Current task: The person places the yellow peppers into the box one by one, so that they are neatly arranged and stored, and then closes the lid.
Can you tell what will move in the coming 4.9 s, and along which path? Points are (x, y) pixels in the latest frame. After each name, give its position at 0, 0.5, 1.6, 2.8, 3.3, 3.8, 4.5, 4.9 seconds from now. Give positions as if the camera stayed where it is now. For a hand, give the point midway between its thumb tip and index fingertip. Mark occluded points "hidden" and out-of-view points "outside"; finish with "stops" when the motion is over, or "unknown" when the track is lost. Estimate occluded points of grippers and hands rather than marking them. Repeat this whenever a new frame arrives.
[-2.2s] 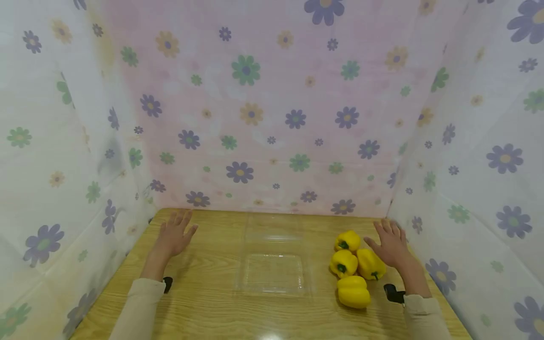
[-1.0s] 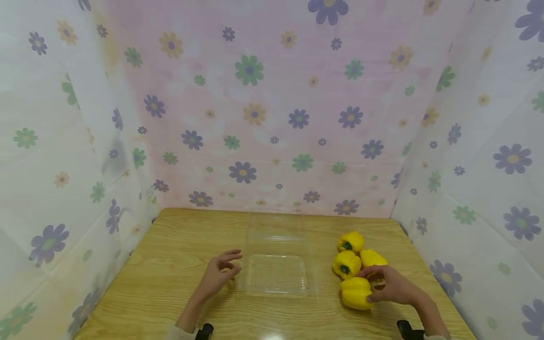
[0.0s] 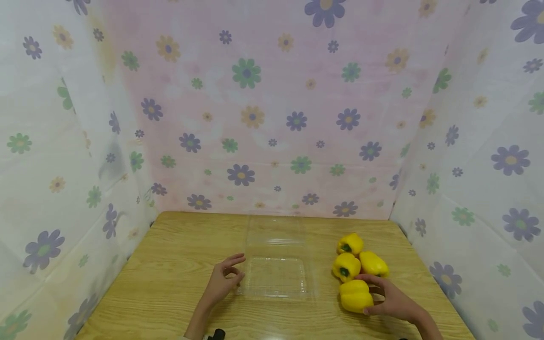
yellow bell pepper: (356, 296) (355, 296) (356, 295) (340, 275) (328, 270) (315, 266) (304, 261) (299, 260)
right hand: (365, 293) (365, 293) (365, 291) (351, 274) (338, 270) (325, 265) (314, 260) (309, 259)

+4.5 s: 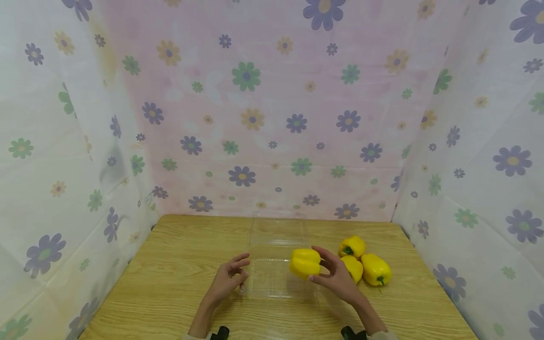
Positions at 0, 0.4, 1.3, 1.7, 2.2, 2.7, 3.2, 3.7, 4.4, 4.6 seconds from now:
yellow bell pepper: (305, 263) (300, 262) (287, 264) (284, 262) (280, 265) (274, 269) (270, 264) (266, 261) stops
right hand: (315, 262) (310, 262) (296, 263) (292, 262) (288, 263) (281, 268) (277, 263) (276, 259) stops

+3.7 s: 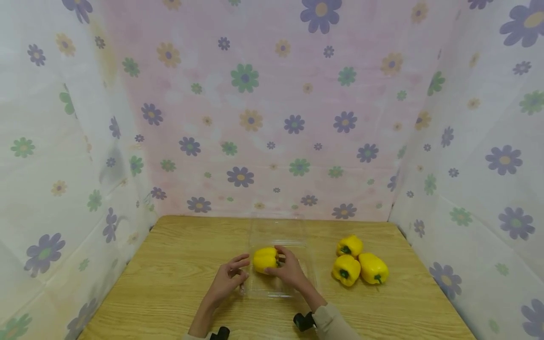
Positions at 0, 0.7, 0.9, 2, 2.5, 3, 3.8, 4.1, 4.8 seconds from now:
right hand: (275, 259) (272, 259) (272, 258) (286, 252) (306, 251) (328, 249) (357, 253) (356, 260) (341, 258)

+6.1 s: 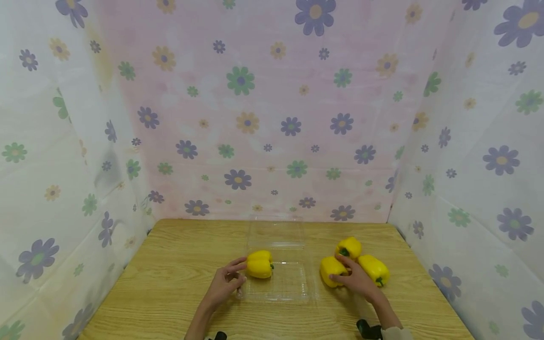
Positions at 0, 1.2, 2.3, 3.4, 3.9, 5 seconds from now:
yellow bell pepper: (333, 271) (331, 270) (331, 268) (322, 257) (309, 255) (291, 260)
right hand: (338, 266) (335, 267) (337, 266) (330, 258) (318, 255) (300, 259)

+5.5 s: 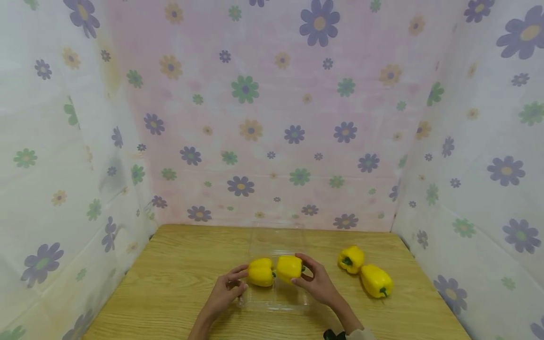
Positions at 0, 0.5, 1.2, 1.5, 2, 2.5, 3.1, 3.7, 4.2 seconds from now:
right hand: (298, 267) (296, 268) (294, 270) (294, 269) (295, 270) (294, 271) (300, 262) (328, 261) (353, 261)

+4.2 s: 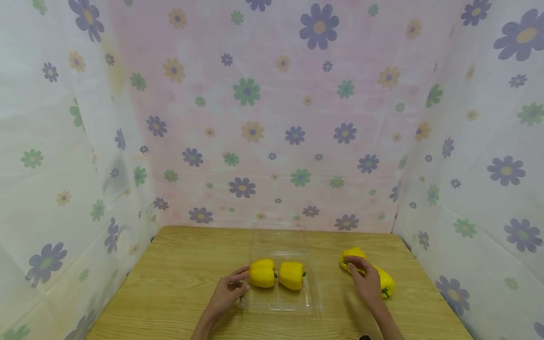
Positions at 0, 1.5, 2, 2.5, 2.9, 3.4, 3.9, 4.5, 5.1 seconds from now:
yellow bell pepper: (383, 282) (376, 280) (375, 280) (377, 276) (379, 271) (376, 264) (364, 264) (343, 274) (322, 277)
right hand: (354, 261) (386, 277) (382, 278) (385, 275) (387, 271) (385, 266) (376, 267) (355, 277) (335, 277)

